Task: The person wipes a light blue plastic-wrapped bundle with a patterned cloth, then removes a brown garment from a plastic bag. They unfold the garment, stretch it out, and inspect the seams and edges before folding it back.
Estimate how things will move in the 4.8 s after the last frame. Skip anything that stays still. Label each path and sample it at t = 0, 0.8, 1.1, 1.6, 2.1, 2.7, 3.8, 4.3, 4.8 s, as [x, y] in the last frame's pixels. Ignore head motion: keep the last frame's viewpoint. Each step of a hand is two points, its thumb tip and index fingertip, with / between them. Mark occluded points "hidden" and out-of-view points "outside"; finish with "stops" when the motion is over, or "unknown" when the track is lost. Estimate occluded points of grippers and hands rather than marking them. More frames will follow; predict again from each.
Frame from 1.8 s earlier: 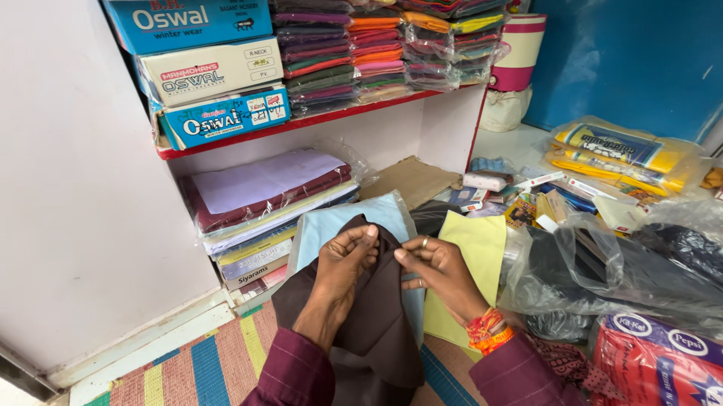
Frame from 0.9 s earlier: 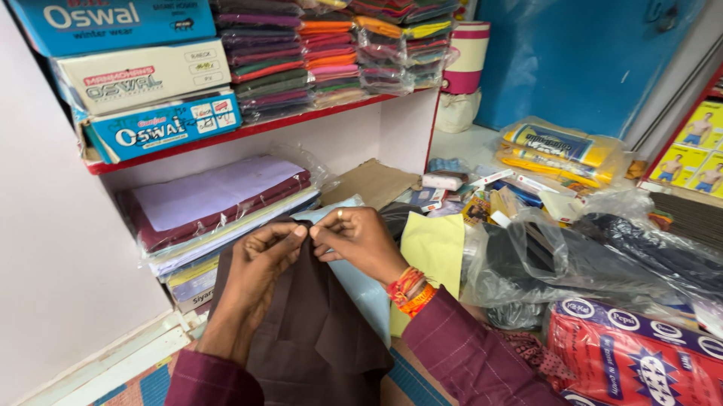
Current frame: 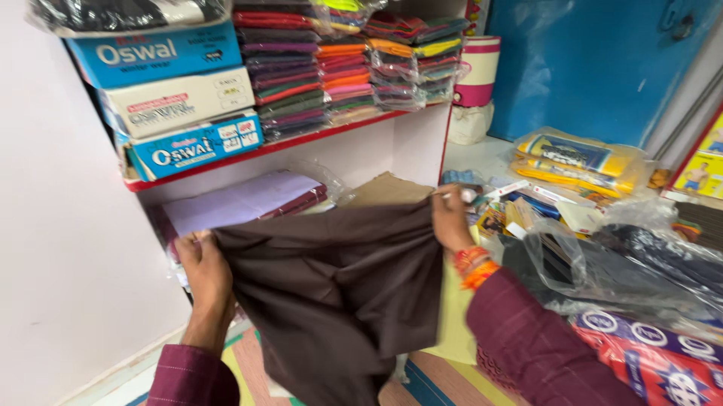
dark brown cloth garment: [337, 288] [357, 303] [360, 308] [354, 335] [356, 337] [353, 340] [349, 334] [347, 338] [354, 343]
left hand: [204, 226]/[205, 229] [344, 237]/[337, 230] [389, 238]/[380, 247] [377, 235]/[379, 241] [369, 232]/[375, 236] [373, 247]/[379, 247] [370, 247]/[378, 250] [373, 249]/[381, 250] [387, 251]/[391, 252]
right hand: [432, 189]/[433, 187] [396, 178]/[385, 174] [404, 185]/[389, 179] [392, 241]/[394, 241] [390, 252]/[383, 253] [391, 253]/[387, 257] [394, 250]/[387, 250] [396, 254]/[392, 252] [401, 259]/[403, 250]

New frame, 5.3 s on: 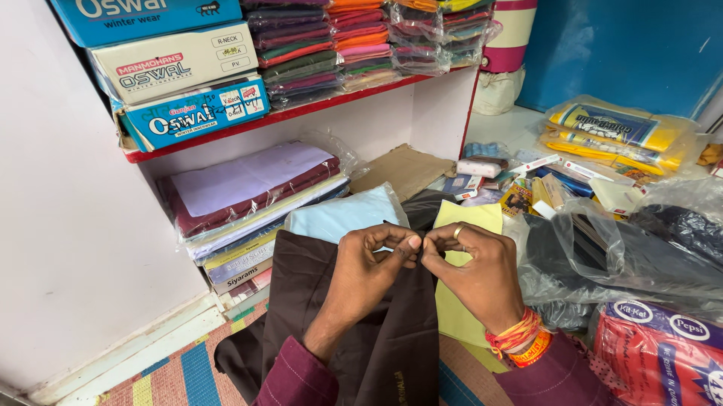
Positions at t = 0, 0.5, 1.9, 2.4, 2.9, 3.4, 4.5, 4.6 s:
dark brown cloth garment: [373, 333] [393, 309] [372, 155] [377, 141] [402, 140] [397, 185] [393, 257] [381, 256]
left hand: [417, 241]/[420, 243] [363, 220]/[369, 227] [138, 21]/[137, 1] unknown
right hand: [427, 247]/[432, 240] [464, 219]/[457, 221] [689, 21]/outside outside outside outside [499, 174]/[516, 144] [448, 190]/[461, 143]

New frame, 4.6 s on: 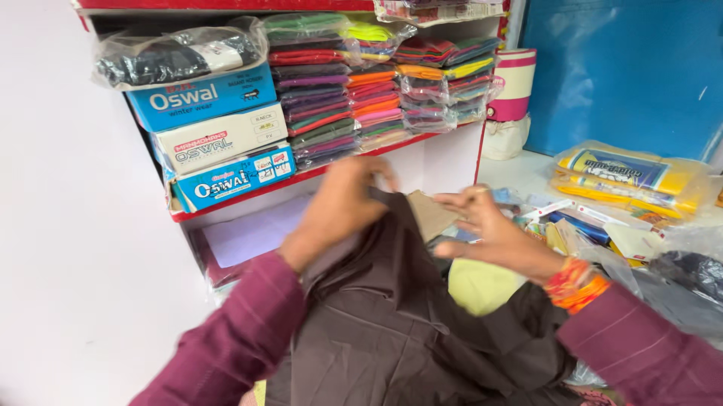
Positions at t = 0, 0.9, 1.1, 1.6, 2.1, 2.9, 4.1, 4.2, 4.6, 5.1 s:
dark brown cloth garment: [390, 316] [430, 305] [440, 316] [429, 313] [423, 336] [385, 381] [390, 373] [392, 373] [399, 381] [416, 383]
left hand: [380, 204]/[388, 184] [306, 325]/[303, 315] [268, 332]/[272, 317] [227, 288]/[224, 274] [235, 274]/[234, 271] [384, 279]/[374, 268] [345, 318]/[343, 322] [349, 318]/[345, 323] [359, 318]/[356, 327] [401, 343]/[397, 336]
right hand: [450, 251]/[459, 207] [521, 129]/[530, 115] [562, 137]/[568, 128] [599, 201]/[604, 197] [577, 243]/[572, 233] [400, 309]/[419, 319] [417, 302]/[421, 294] [415, 305]/[415, 291] [416, 324]/[416, 306] [422, 322]/[422, 313]

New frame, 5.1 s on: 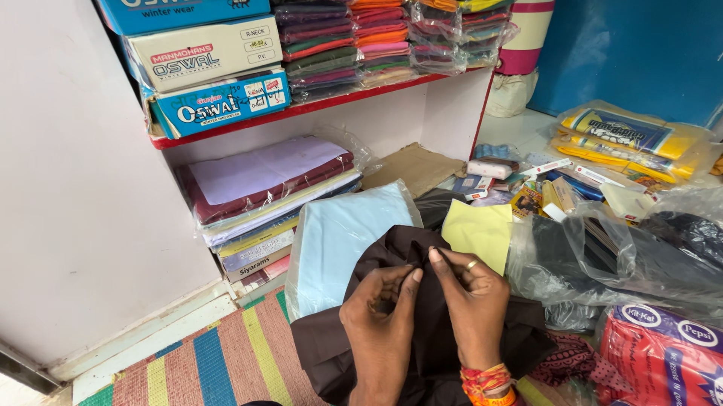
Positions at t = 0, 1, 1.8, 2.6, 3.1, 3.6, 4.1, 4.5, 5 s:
dark brown cloth garment: [427, 316] [421, 315] [419, 315] [418, 318] [401, 331] [387, 309] [363, 291] [353, 302] [334, 257]
left hand: [416, 276]/[411, 269] [428, 273]/[425, 262] [424, 269]/[426, 267] [413, 263]/[409, 265] [395, 249]/[397, 247] [345, 200]/[351, 201] [253, 137]/[259, 140] [247, 127]/[254, 130] [173, 112]/[177, 111]
right hand: [435, 259]/[435, 251] [440, 270]/[442, 262] [430, 280]/[438, 262] [399, 292]/[412, 265] [410, 255]/[413, 225] [403, 251]/[389, 227] [416, 245]/[430, 234] [395, 289]/[400, 275] [470, 205]/[490, 208]

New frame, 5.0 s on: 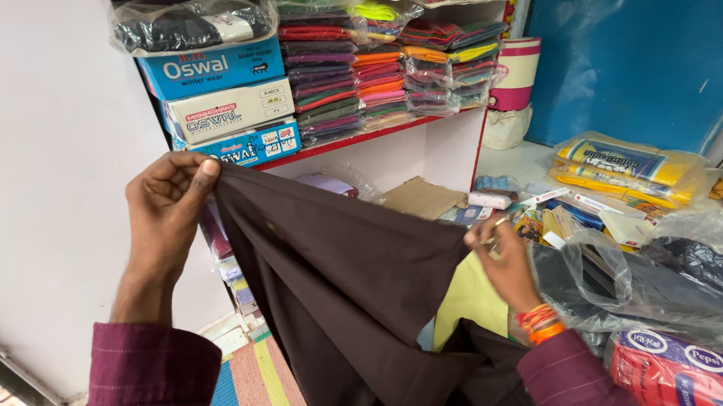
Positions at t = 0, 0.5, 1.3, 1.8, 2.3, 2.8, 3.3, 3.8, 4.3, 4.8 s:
dark brown cloth garment: [345, 288] [338, 291] [353, 143] [359, 58] [390, 45] [383, 101] [395, 114] [378, 105] [393, 129] [397, 153]
left hand: [214, 167]/[216, 165] [202, 156]/[200, 158] outside outside outside outside outside outside outside outside
right hand: [467, 238]/[485, 241] [455, 292]/[481, 279] outside outside outside outside outside outside outside outside

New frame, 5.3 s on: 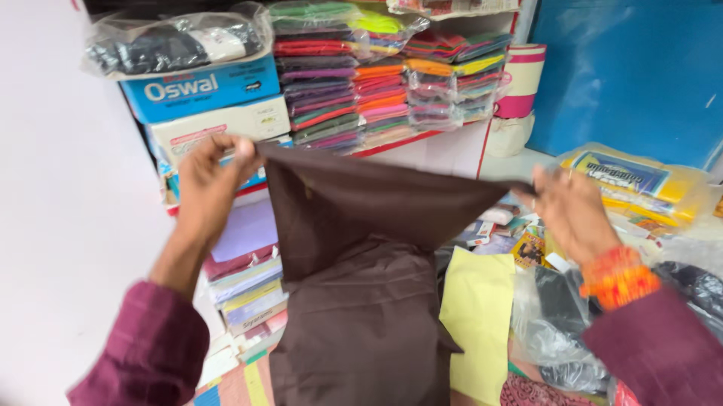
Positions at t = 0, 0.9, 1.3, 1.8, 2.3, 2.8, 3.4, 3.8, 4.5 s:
dark brown cloth garment: [361, 276] [369, 358] [373, 361] [375, 363] [370, 361] [371, 356] [369, 349] [397, 377] [330, 280]
left hand: [249, 147]/[248, 148] outside outside outside/[331, 378] outside/[472, 396] [456, 398]/[467, 375] [445, 367]/[447, 351] [400, 284]/[395, 277] [96, 38]/[75, 35]
right hand: [543, 173]/[557, 178] outside outside/[495, 396] [477, 403]/[494, 388] [471, 396]/[491, 381] [483, 391]/[502, 375] [439, 364]/[463, 338] [424, 314]/[440, 292] [494, 323]/[519, 319]

